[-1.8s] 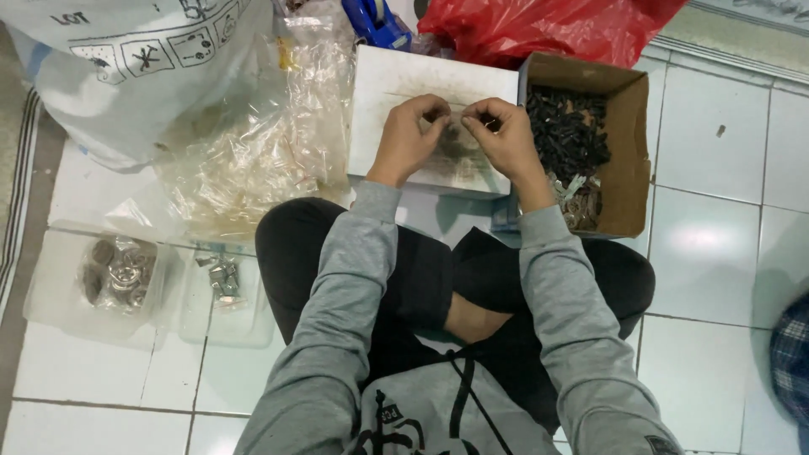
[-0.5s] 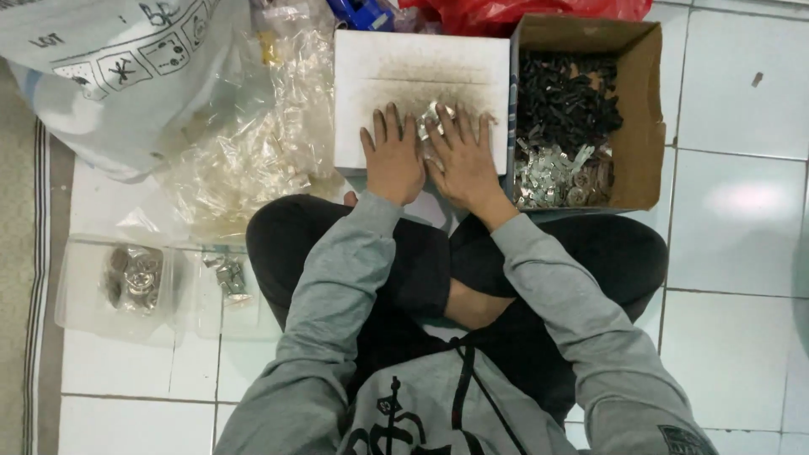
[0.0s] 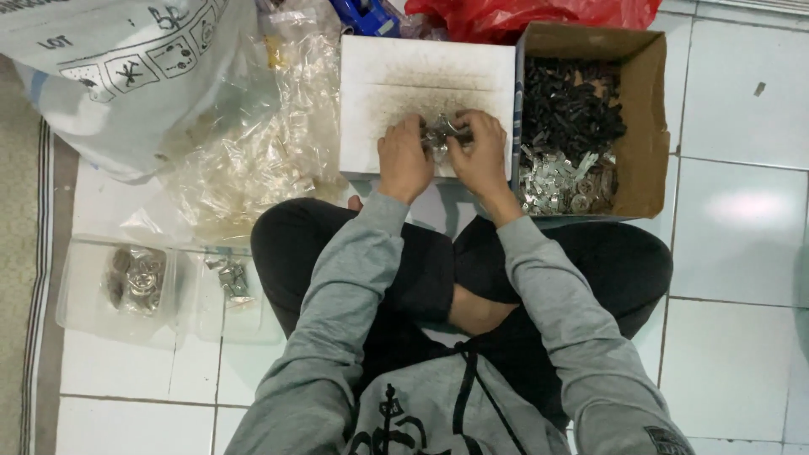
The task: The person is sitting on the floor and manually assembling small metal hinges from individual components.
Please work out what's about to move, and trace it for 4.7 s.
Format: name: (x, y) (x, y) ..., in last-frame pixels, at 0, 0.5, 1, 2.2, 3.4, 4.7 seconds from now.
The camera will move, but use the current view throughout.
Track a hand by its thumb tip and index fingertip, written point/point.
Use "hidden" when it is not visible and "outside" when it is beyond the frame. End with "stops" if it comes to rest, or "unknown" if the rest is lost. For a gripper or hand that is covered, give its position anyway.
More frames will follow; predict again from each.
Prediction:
small clear bag of metal parts: (441, 133) (447, 126) (443, 126) (188, 278) (254, 321) (254, 321)
left hand: (427, 152)/(423, 129) (427, 125)/(431, 119) (430, 124)/(429, 119) (217, 263)/(200, 248) (528, 217)/(536, 205) (554, 211)/(556, 205)
right hand: (445, 140)/(453, 126) (467, 122)/(473, 122) (466, 119)/(466, 112) (210, 222)/(191, 203) (576, 213)/(578, 199) (561, 211)/(559, 203)

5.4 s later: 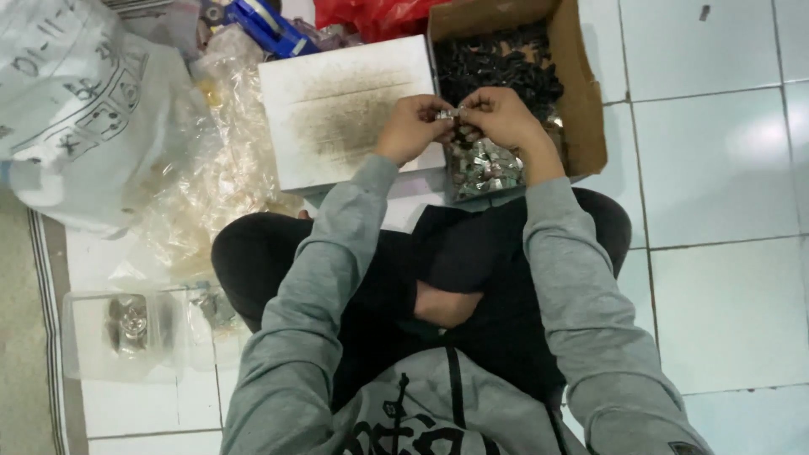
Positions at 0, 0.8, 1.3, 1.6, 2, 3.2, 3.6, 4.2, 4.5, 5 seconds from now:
bunch of silver hinge plates: (446, 116) (369, 118) stops
small silver hinge pieces: hidden hidden hidden hidden hidden (496, 135) (428, 115) (364, 111) (365, 109) hidden
left hand: (449, 123)/(450, 112) (340, 117)/(346, 95) (447, 132)/(455, 122) (477, 150)/(479, 157) (480, 153)/(479, 160) (490, 135)/(492, 125) (422, 118)/(426, 105) (332, 115)/(341, 94) (346, 125)/(351, 117) (466, 141)/(471, 135)
right hand: (461, 113)/(463, 111) (404, 105)/(392, 98) (491, 161)/(512, 151) (498, 149)/(494, 157) (500, 160)/(503, 159) (503, 137)/(504, 138) (438, 114)/(435, 112) (386, 106)/(374, 94) (383, 111)/(373, 97) (537, 147)/(543, 123)

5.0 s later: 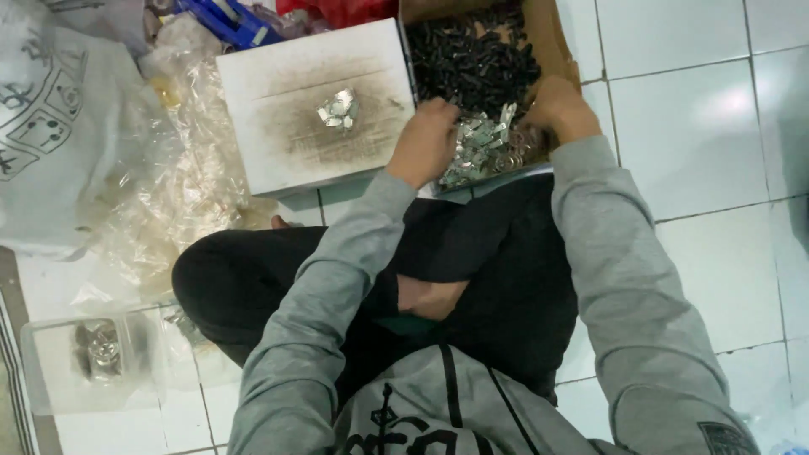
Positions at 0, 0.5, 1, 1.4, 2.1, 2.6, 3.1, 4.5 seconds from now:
small silver hinge pieces: hidden hidden hidden hidden (464, 119) (462, 103) (346, 99) hidden
left hand: (450, 132)/(454, 125) (473, 139)/(478, 134) (471, 132)/(474, 135) (461, 120)/(464, 131) (456, 125)/(456, 119) (452, 111)/(451, 104) (334, 116)/(338, 105) (458, 108)/(461, 104)
right hand: (524, 131)/(529, 104) (519, 124)/(519, 102) (482, 143)/(484, 135) (486, 150)/(488, 137) (477, 143)/(476, 141) (462, 110)/(466, 109) (362, 109)/(363, 106) (503, 116)/(504, 104)

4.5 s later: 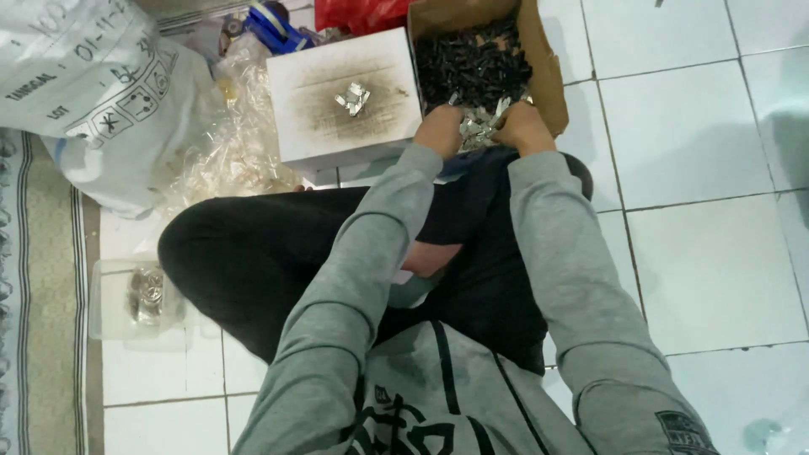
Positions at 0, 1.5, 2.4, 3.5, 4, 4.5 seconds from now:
bunch of silver hinge plates: (353, 99) (353, 99) (353, 99) (364, 112) (368, 93) (368, 93)
small silver hinge pieces: hidden (479, 127) (481, 124) (364, 105) hidden hidden
left hand: (454, 130)/(457, 126) (474, 134)/(477, 130) (461, 136)/(466, 119) (347, 111)/(346, 98) (350, 118)/(346, 105) (260, 145)/(258, 145)
right hand: (496, 138)/(498, 129) (489, 136)/(491, 130) (494, 119)/(498, 123) (381, 105)/(377, 102) (378, 108)/(375, 97) (388, 106)/(382, 99)

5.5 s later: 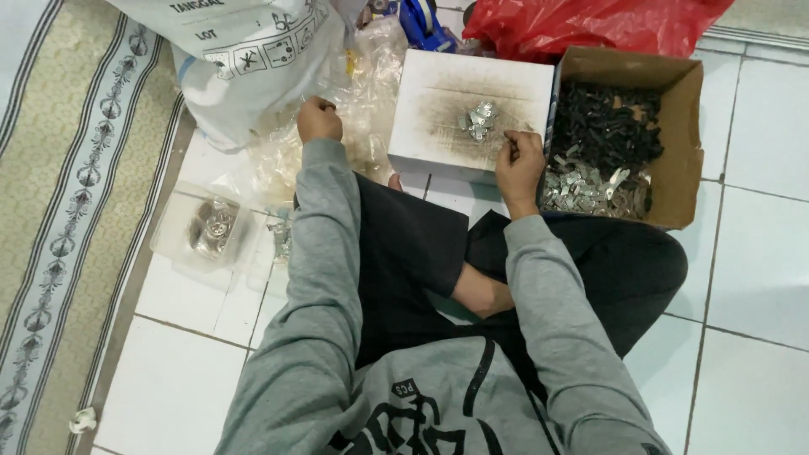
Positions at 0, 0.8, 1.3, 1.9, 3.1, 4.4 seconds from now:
small clear plastic bag: hidden (463, 153) (474, 149) (480, 139) (481, 123) (457, 121)
left hand: (328, 112)/(332, 110) (449, 162)/(452, 153) (473, 158)/(469, 158) (473, 149)/(470, 146) (494, 138)/(486, 103) (470, 123)/(456, 99)
right hand: (509, 144)/(504, 134) (480, 148)/(480, 147) (471, 157)/(478, 153) (493, 145)/(493, 141) (496, 120)/(498, 103) (486, 129)/(480, 116)

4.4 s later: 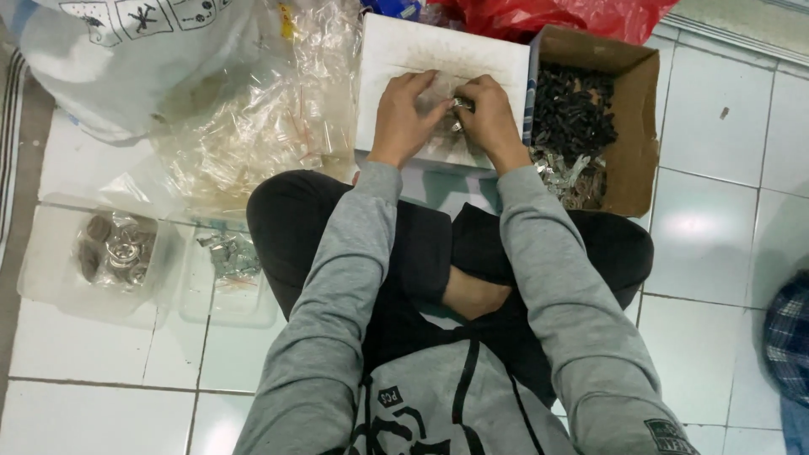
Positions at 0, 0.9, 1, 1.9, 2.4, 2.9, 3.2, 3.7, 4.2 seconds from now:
bunch of silver hinge plates: (461, 105) (458, 113) (457, 111) (449, 118) (455, 110) hidden hidden hidden hidden
small clear plastic bag: (434, 101) (438, 98) (438, 98) (423, 96) (426, 99) (439, 94) (433, 97) (420, 94) (417, 91)
left hand: (449, 105)/(433, 74) (449, 114)/(439, 78) (450, 113)/(439, 79) (447, 95)/(431, 64) (446, 101)/(436, 70) (448, 106)/(437, 71) (446, 109)/(437, 72) (441, 91)/(425, 62) (435, 94)/(419, 66)
right hand: (460, 112)/(455, 95) (472, 92)/(467, 70) (466, 93)/(459, 74) (474, 105)/(482, 80) (452, 121)/(453, 104) (469, 82)/(473, 70) (443, 79)/(447, 70) (469, 83)/(472, 72) (439, 112)/(432, 101)

